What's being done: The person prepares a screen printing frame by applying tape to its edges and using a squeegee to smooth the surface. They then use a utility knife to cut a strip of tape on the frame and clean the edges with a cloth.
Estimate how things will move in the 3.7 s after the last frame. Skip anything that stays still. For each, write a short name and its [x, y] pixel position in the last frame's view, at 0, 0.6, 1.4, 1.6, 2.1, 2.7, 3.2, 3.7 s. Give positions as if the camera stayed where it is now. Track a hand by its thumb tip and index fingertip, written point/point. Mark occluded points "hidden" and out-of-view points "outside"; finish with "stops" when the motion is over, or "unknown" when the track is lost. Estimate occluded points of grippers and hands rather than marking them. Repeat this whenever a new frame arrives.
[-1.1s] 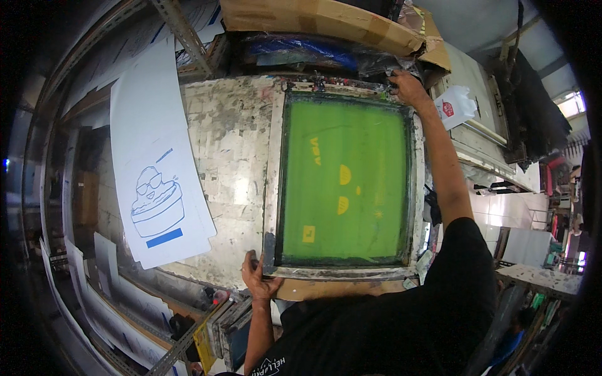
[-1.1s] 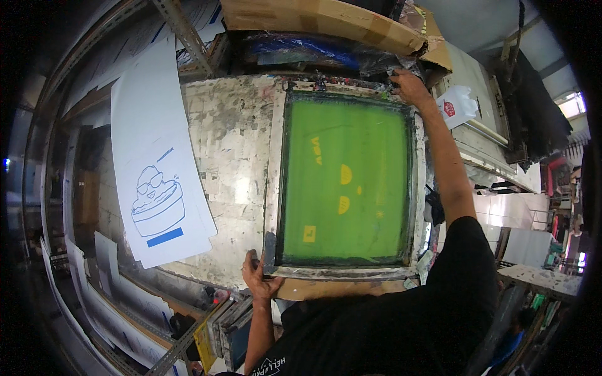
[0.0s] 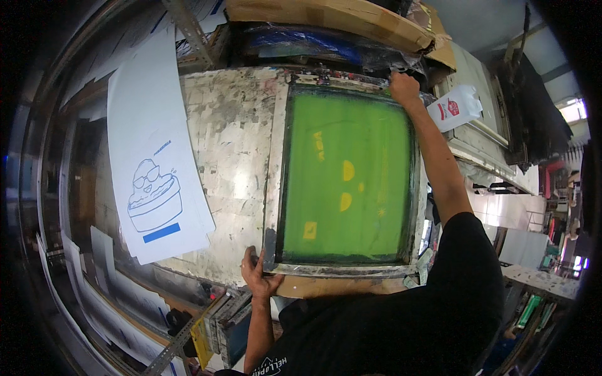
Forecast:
dark metal clamp knob: [396, 72] [390, 73] [367, 60] [360, 57] [343, 49] [386, 74] hidden hidden
left hand: [282, 271]/[265, 250] [287, 273]/[269, 247] [296, 263]/[273, 241] [296, 263]/[274, 241] [290, 270]/[272, 246] [289, 277]/[271, 250] [285, 280]/[268, 250] [284, 266]/[265, 247]
right hand: [392, 80]/[395, 79] [394, 76]/[401, 77] [353, 29]/[361, 27] [351, 28]/[354, 26] [345, 52]/[338, 43] [351, 59]/[332, 59] [347, 62]/[330, 57] [436, 159]/[440, 144]

